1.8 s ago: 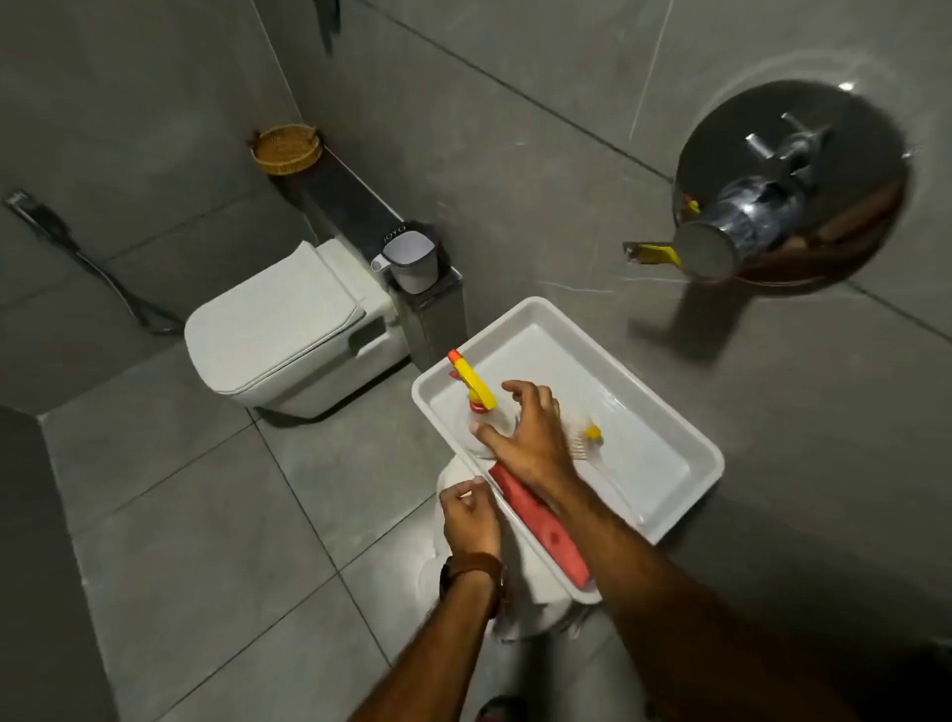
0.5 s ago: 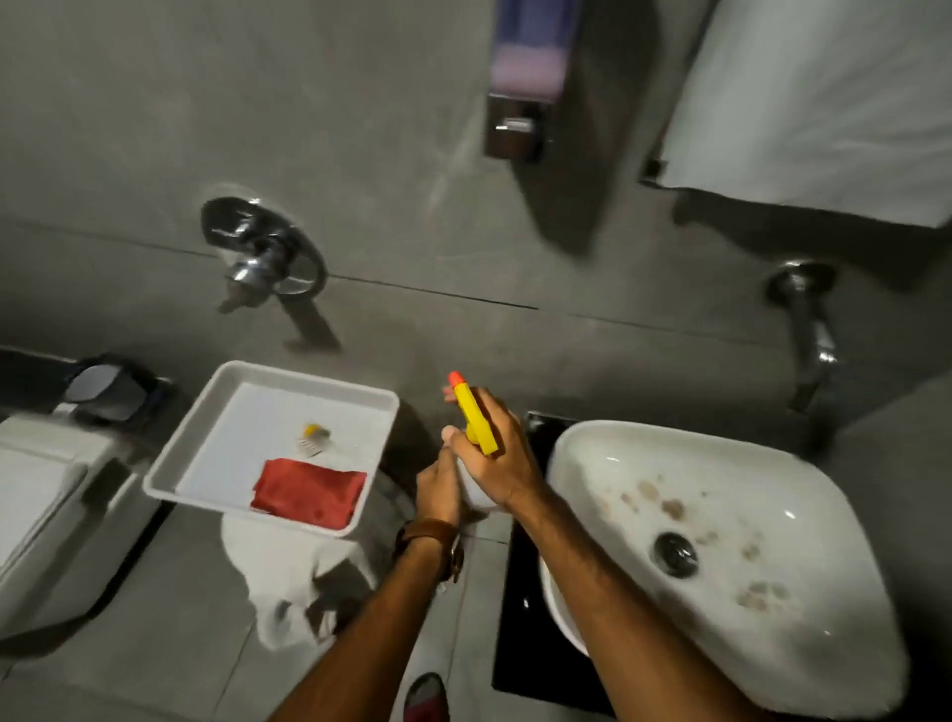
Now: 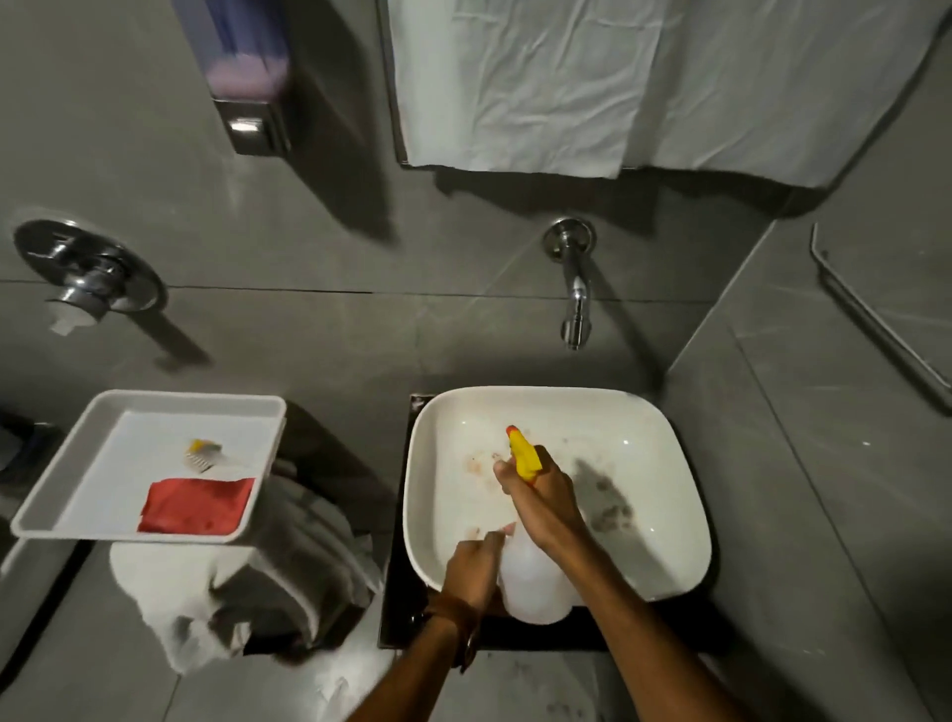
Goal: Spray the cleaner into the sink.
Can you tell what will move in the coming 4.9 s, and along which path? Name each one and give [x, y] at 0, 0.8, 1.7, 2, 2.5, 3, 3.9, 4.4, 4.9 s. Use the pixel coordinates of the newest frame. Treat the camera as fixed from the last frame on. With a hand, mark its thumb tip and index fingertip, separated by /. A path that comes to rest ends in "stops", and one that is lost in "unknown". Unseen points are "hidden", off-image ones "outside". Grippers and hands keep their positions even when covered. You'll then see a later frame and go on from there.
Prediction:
spray bottle with yellow trigger head: [533, 543] [517, 606] [689, 631] [671, 705] outside [647, 708] [628, 547] [524, 570] [333, 519]
left hand: [501, 526]/[513, 540] [430, 498]/[407, 459] [421, 506]/[405, 463] [422, 505]/[406, 463] [428, 505]/[409, 464] [422, 506]/[404, 464] [422, 507]/[406, 465] [423, 497]/[405, 474] [158, 527]/[134, 523]
right hand: [499, 460]/[508, 440] [502, 516]/[505, 484] [662, 526]/[655, 509] [637, 579]/[635, 564] [534, 587]/[535, 600] [611, 582]/[613, 591] [602, 469]/[604, 485] [471, 483]/[471, 477] [198, 463]/[215, 439]

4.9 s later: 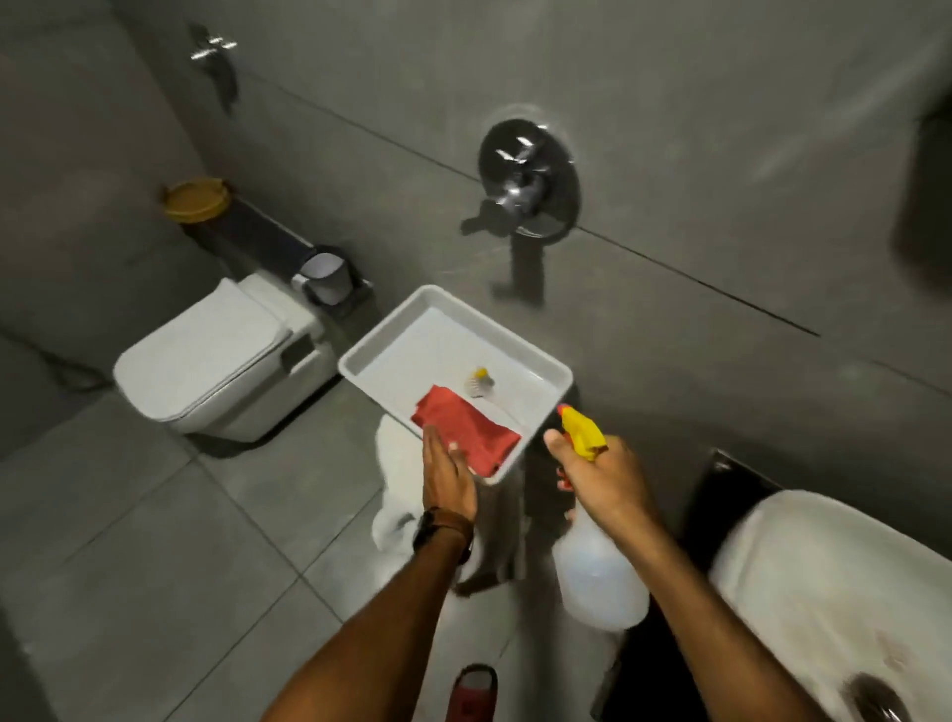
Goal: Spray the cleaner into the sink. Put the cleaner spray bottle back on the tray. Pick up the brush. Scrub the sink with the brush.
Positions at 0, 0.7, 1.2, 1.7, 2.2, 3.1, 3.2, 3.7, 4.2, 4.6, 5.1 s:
spray bottle with yellow trigger head: [593, 536] [393, 371] [375, 369] [375, 369] [375, 369] [375, 369] [375, 369] [375, 369] [375, 369] hidden hidden
small white and yellow scrub brush: [483, 389] [483, 389] [480, 380] [476, 372] [568, 404] [898, 634] [764, 571] [804, 615] outside outside outside
left hand: [452, 446]/[430, 428] [388, 408]/[363, 391] [388, 406]/[362, 391] [397, 415]/[375, 396] [525, 429]/[505, 404] [742, 578]/[728, 522] [742, 582]/[730, 526] [751, 584]/[734, 527] stops
right hand: [550, 429]/[563, 408] [351, 342]/[356, 322] [461, 358]/[451, 343] [483, 397]/[490, 389] [581, 430]/[576, 415] [903, 680]/[891, 664] [775, 631]/[759, 619] [823, 675]/[810, 654] outside outside outside

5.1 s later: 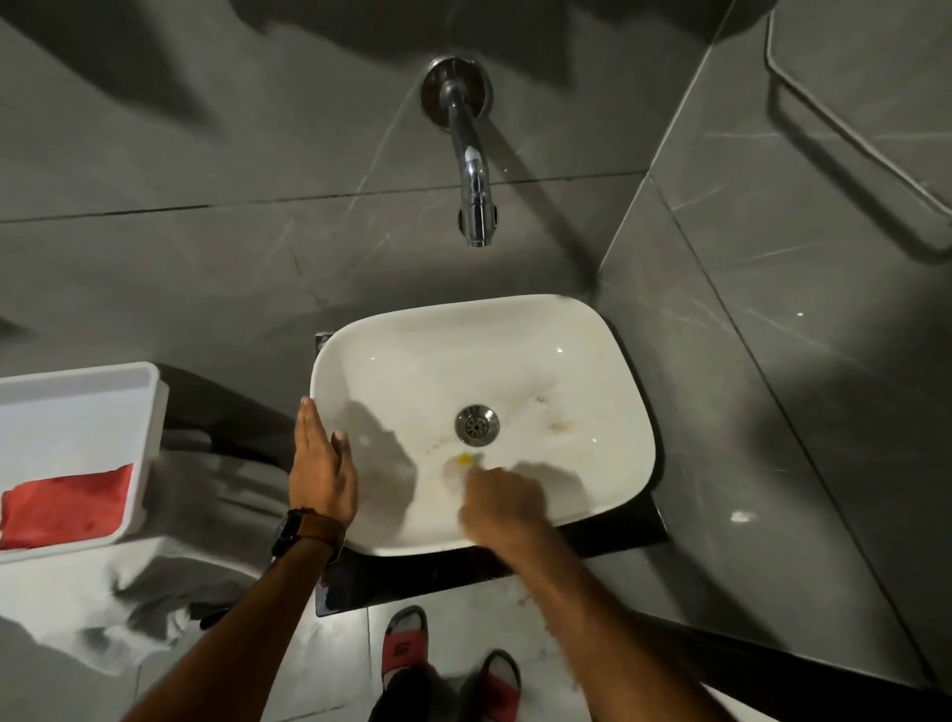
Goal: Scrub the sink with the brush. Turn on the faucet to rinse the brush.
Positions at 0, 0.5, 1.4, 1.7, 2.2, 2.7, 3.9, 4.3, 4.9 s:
small white and yellow scrub brush: [467, 472] [415, 463] [542, 434] [445, 396] [407, 390] [357, 392] [494, 318] [487, 313] [506, 312]
left hand: [339, 431]/[307, 400] [342, 432]/[310, 401] [342, 430]/[309, 398] [339, 431]/[305, 399] [340, 430]/[308, 398] [341, 432]/[309, 400] [457, 218]/[462, 207] [454, 201]/[466, 202] [474, 207]/[474, 200]
right hand: [479, 495]/[479, 486] [429, 499]/[424, 487] [546, 458]/[541, 454] [454, 426]/[456, 421] [424, 417]/[426, 406] [363, 432]/[358, 409] [513, 340]/[503, 339] [501, 336]/[498, 333] [524, 322]/[518, 327]

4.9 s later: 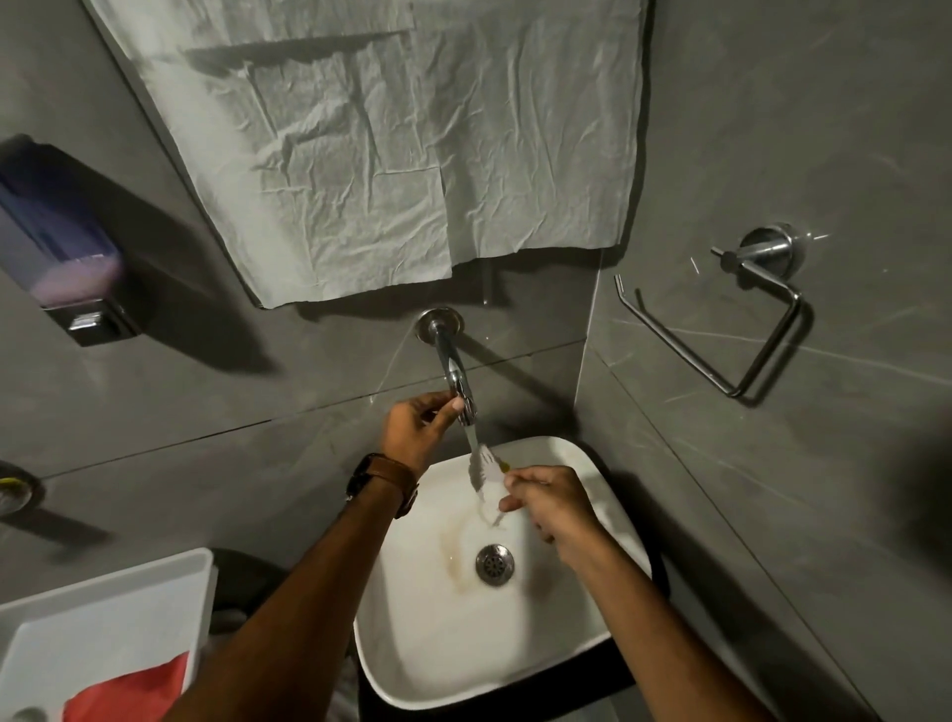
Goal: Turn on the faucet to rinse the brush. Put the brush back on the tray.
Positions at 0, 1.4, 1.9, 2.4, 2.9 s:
small white and yellow scrub brush: [495, 472] [489, 473] [531, 543] [530, 568] [297, 577]
left hand: [461, 403]/[460, 396] [480, 407]/[471, 410] [498, 399]/[457, 404] [467, 410]/[443, 432] [175, 604]/[191, 597]
right hand: [510, 478]/[506, 482] [511, 475]/[505, 481] [542, 551]/[543, 558] [552, 581]/[548, 578] [326, 571]/[324, 577]

